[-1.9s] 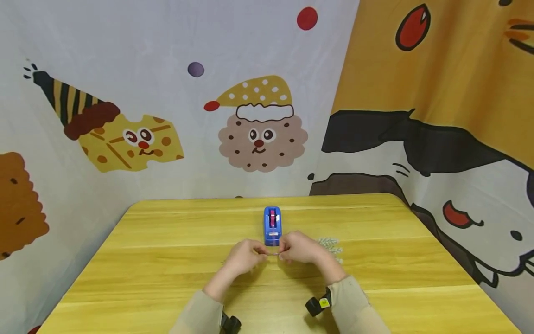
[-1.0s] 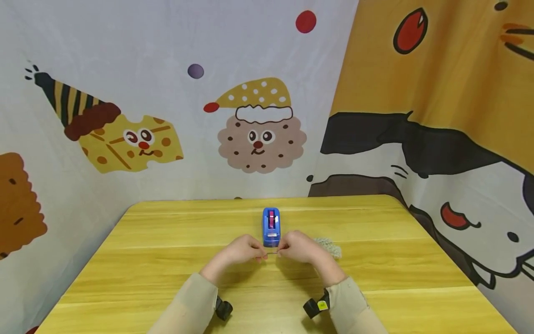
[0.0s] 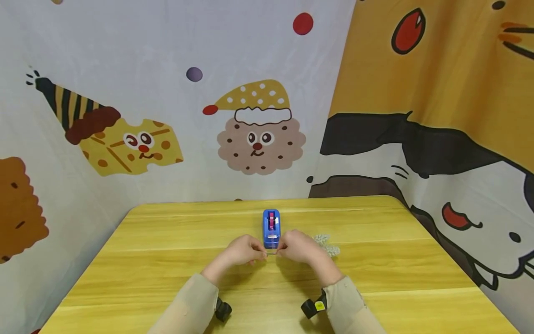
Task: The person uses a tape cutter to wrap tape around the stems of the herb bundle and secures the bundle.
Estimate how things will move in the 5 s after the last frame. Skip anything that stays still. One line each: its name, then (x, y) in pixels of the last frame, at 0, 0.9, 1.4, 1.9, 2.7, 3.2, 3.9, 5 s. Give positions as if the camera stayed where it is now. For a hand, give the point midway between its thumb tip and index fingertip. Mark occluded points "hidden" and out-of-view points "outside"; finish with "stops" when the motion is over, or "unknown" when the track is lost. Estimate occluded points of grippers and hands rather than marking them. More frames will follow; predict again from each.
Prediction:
left hand: (267, 258) (266, 255) (266, 255) (268, 255) (266, 254) (264, 254) (266, 222) (267, 220)

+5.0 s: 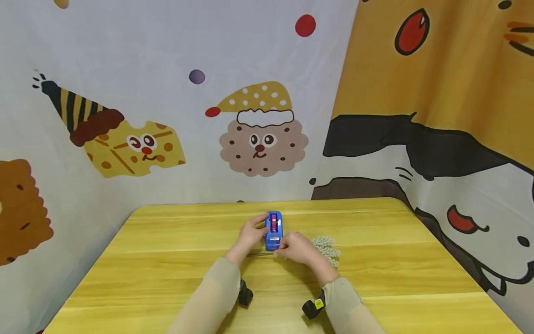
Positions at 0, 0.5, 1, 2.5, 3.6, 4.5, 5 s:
left hand: (269, 222) (269, 222) (269, 222) (270, 222) (263, 222) (263, 249) (261, 249)

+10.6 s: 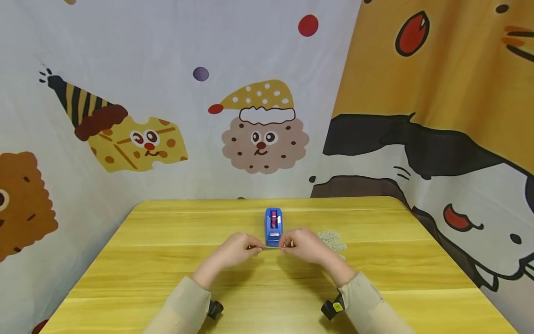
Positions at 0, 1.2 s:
herb bundle with pale green sprigs: (310, 246) (310, 259)
left hand: (264, 251) (259, 269)
right hand: (283, 251) (283, 268)

